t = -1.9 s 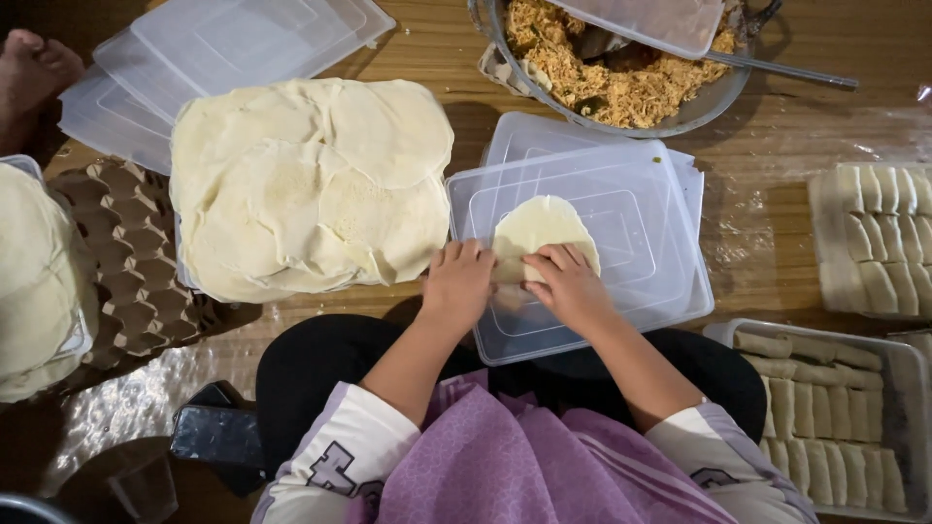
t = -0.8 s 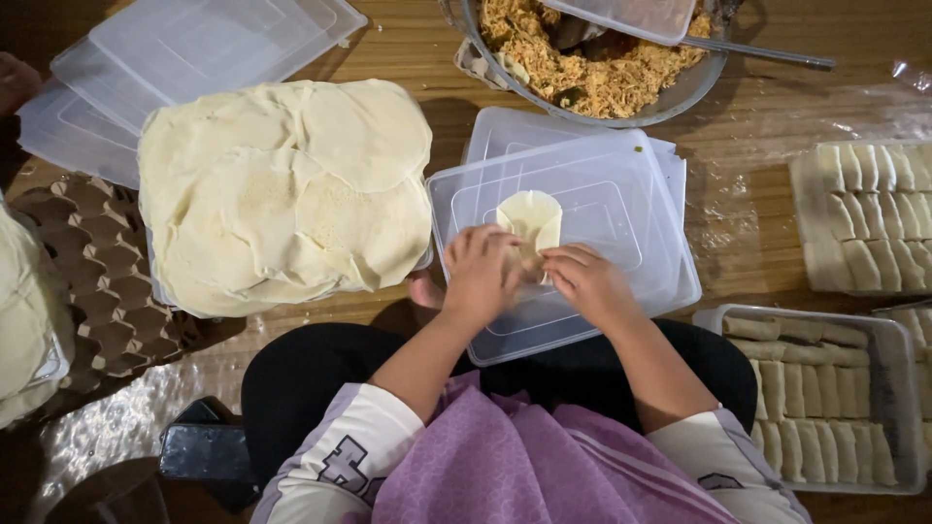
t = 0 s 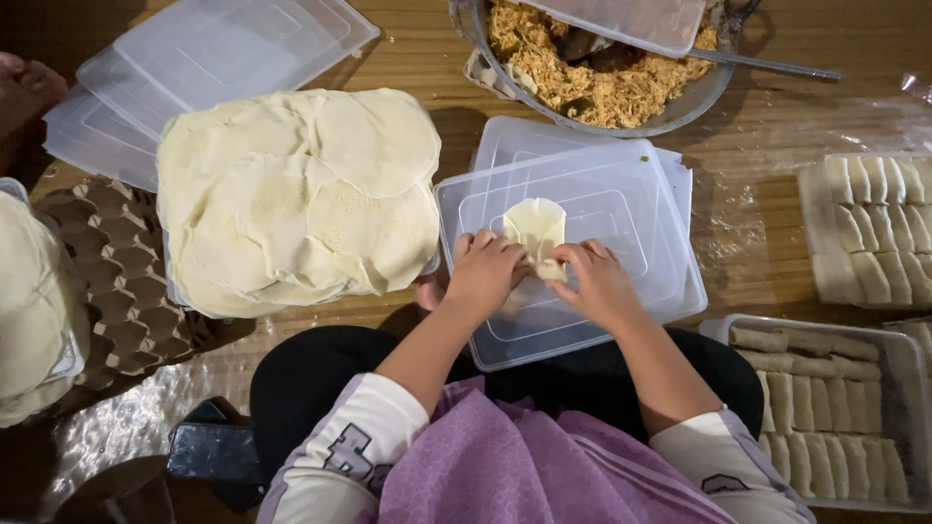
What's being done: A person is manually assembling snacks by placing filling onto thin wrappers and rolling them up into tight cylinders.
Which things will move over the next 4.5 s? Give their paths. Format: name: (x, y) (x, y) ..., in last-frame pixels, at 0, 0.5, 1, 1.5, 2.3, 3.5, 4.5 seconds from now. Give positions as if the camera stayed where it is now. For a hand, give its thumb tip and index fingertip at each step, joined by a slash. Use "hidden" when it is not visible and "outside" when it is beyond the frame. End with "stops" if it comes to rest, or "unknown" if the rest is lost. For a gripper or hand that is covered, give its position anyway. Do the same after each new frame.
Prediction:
pale filled wrapper roll: (534, 240) (537, 238) (538, 256) (532, 267) (533, 239) (532, 245) (534, 247)
left hand: (528, 272)/(523, 254) (522, 272)/(518, 244) (521, 250)/(515, 237) (522, 240)/(517, 238) (541, 282)/(540, 267) (518, 256)/(505, 222) (523, 285)/(522, 264)
right hand: (556, 283)/(556, 256) (548, 275)/(552, 236) (569, 240)/(575, 234) (536, 245)/(540, 240) (561, 230)/(567, 231) (562, 228)/(571, 229) (543, 295)/(542, 266)

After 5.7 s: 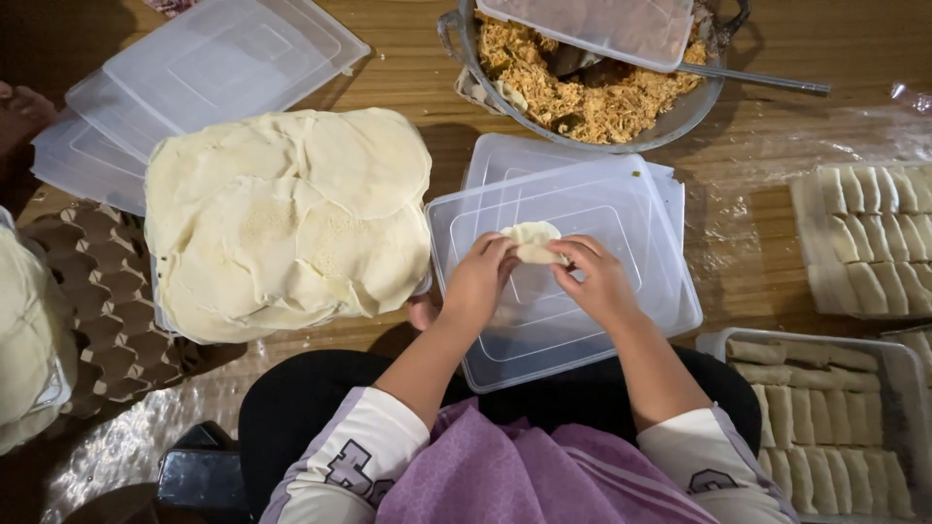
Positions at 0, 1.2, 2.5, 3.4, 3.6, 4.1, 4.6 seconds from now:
pale filled wrapper roll: (534, 247) (538, 267) (522, 262) (509, 258) (512, 258) (560, 297) (827, 359)
left hand: (519, 261)/(516, 246) (515, 279)/(514, 266) (519, 252)/(535, 235) (494, 237)/(513, 235) (493, 238)/(521, 239) (533, 292)/(542, 253) (489, 292)/(488, 270)
right hand: (556, 266)/(550, 247) (554, 284)/(549, 264) (515, 314)/(530, 227) (507, 313)/(522, 233) (507, 313)/(525, 234) (578, 300)/(562, 270) (815, 367)/(817, 351)

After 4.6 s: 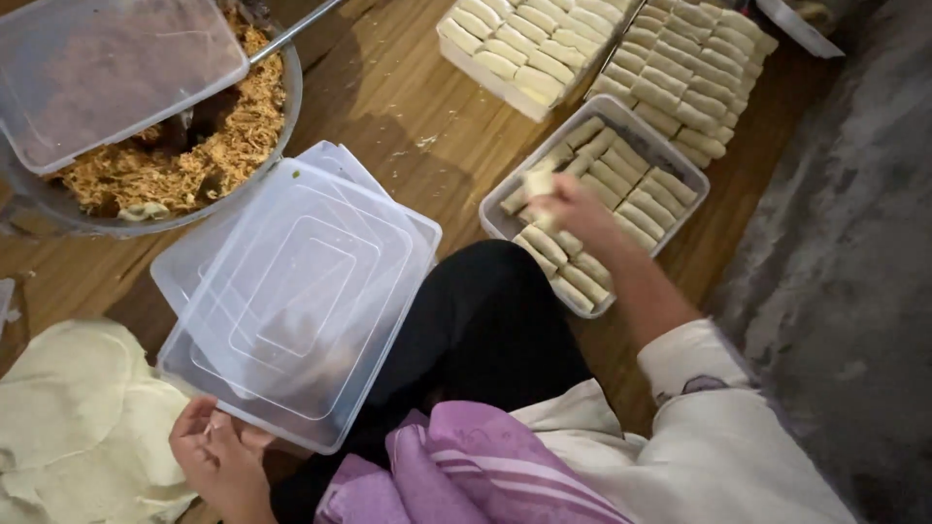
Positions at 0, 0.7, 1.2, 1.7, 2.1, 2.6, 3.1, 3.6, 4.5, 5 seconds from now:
pale filled wrapper roll: (540, 194) (607, 224) hidden hidden hidden hidden hidden hidden hidden hidden
thin round pale wrapper: (76, 373) (76, 373) (76, 373) (70, 404) (63, 391) (29, 419) (218, 438) (276, 436) (211, 362) (260, 365)
left hand: (221, 424)/(209, 405) (265, 405)/(248, 389) outside outside outside outside outside/(9, 516) (172, 509)/(160, 480) (140, 450)/(140, 442) (259, 432)/(257, 436)
right hand: (537, 209)/(532, 193) (608, 213)/(611, 208) (496, 216)/(492, 201) (292, 360)/(277, 340) (273, 348)/(259, 331) (272, 351)/(261, 333) (213, 442)/(190, 422) (227, 504)/(217, 470) (206, 389)/(209, 386) (284, 412)/(281, 403)

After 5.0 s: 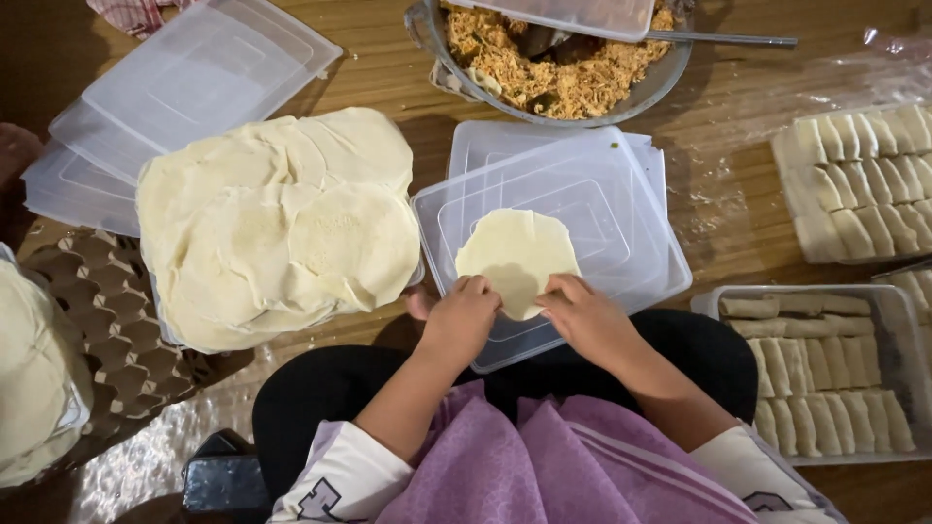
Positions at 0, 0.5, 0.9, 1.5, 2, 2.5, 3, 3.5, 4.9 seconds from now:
clump of orange shredded filling: hidden hidden (586, 105) (589, 94) (517, 256) (520, 286) (521, 284) stops
small pinch of orange shredded filling: hidden hidden hidden hidden hidden hidden hidden (562, 97) (526, 148)
left hand: (497, 310)/(489, 312) (505, 305)/(500, 281) (495, 267)/(495, 245) (490, 263)/(489, 253) (479, 258)/(481, 250) (506, 308)/(500, 274) (505, 291)/(501, 276) (501, 263)/(496, 245) (490, 267)/(482, 253)
right hand: (548, 314)/(546, 305) (595, 186)/(594, 184) (584, 120)/(588, 105) (581, 97)/(587, 84) (529, 271)/(522, 254) (530, 303)/(518, 270) (537, 292)/(536, 280) (558, 103)/(558, 95) (534, 151)/(534, 146)

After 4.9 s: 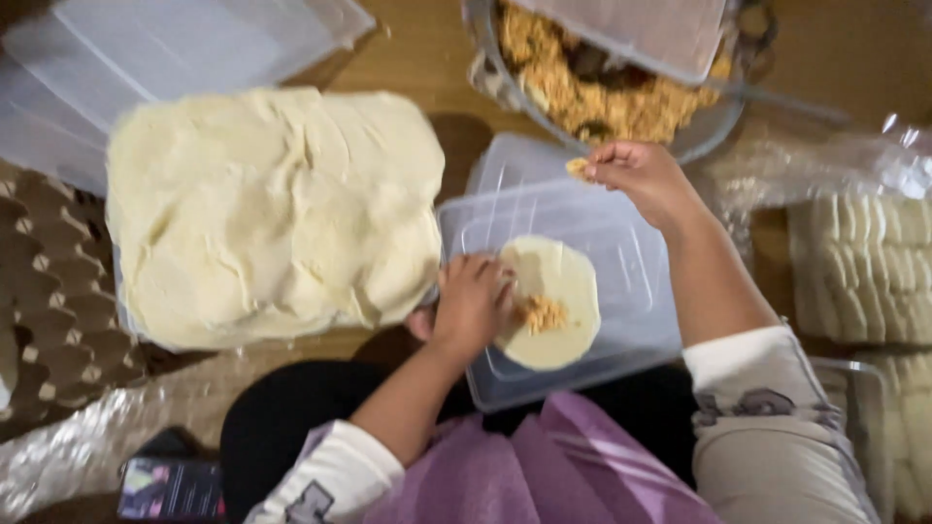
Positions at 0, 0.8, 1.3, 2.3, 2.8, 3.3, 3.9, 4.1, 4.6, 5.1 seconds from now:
thin round pale wrapper: (545, 303) (545, 303) (545, 303) (538, 289) (541, 285) (547, 288) (538, 288) stops
small pinch of orange shredded filling: (578, 169) (551, 312) (545, 317) hidden hidden hidden hidden hidden hidden hidden
left hand: (514, 293)/(507, 275) (525, 337)/(525, 300) (527, 335)/(518, 315) (512, 318)/(503, 311) (489, 327)/(490, 327) (534, 355)/(541, 316) (532, 353)/(531, 314) (543, 356)/(546, 309) (549, 364)/(552, 317) (560, 373)/(566, 318)
right hand: (588, 174)/(587, 168) (549, 336)/(544, 304) (559, 326)/(556, 318) (527, 338)/(522, 318) (532, 340)/(522, 319) (597, 323)/(599, 322) (561, 333)/(555, 316) (574, 298)/(573, 282) (571, 277)/(578, 277) (591, 311)/(594, 308)

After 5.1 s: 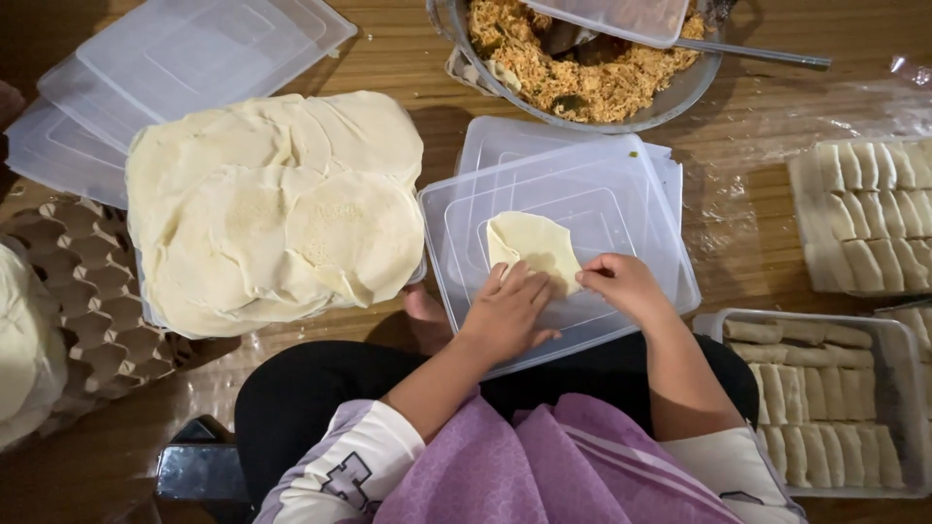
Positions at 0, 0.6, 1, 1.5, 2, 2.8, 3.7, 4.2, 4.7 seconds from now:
left hand: (551, 336)/(553, 283) (479, 253)/(466, 233) (493, 280)/(488, 264) (518, 309)/(516, 279) (523, 310)/(520, 282) (514, 299)/(509, 271) (531, 324)/(531, 284) (512, 318)/(506, 273) (515, 279)/(506, 264)
right hand: (581, 279)/(586, 276) (547, 273)/(555, 263) (541, 292)/(544, 273) (536, 305)/(530, 276) (551, 283)/(553, 281) (536, 297)/(537, 269) (547, 265)/(535, 253) (540, 285)/(538, 274) (544, 280)/(542, 265)

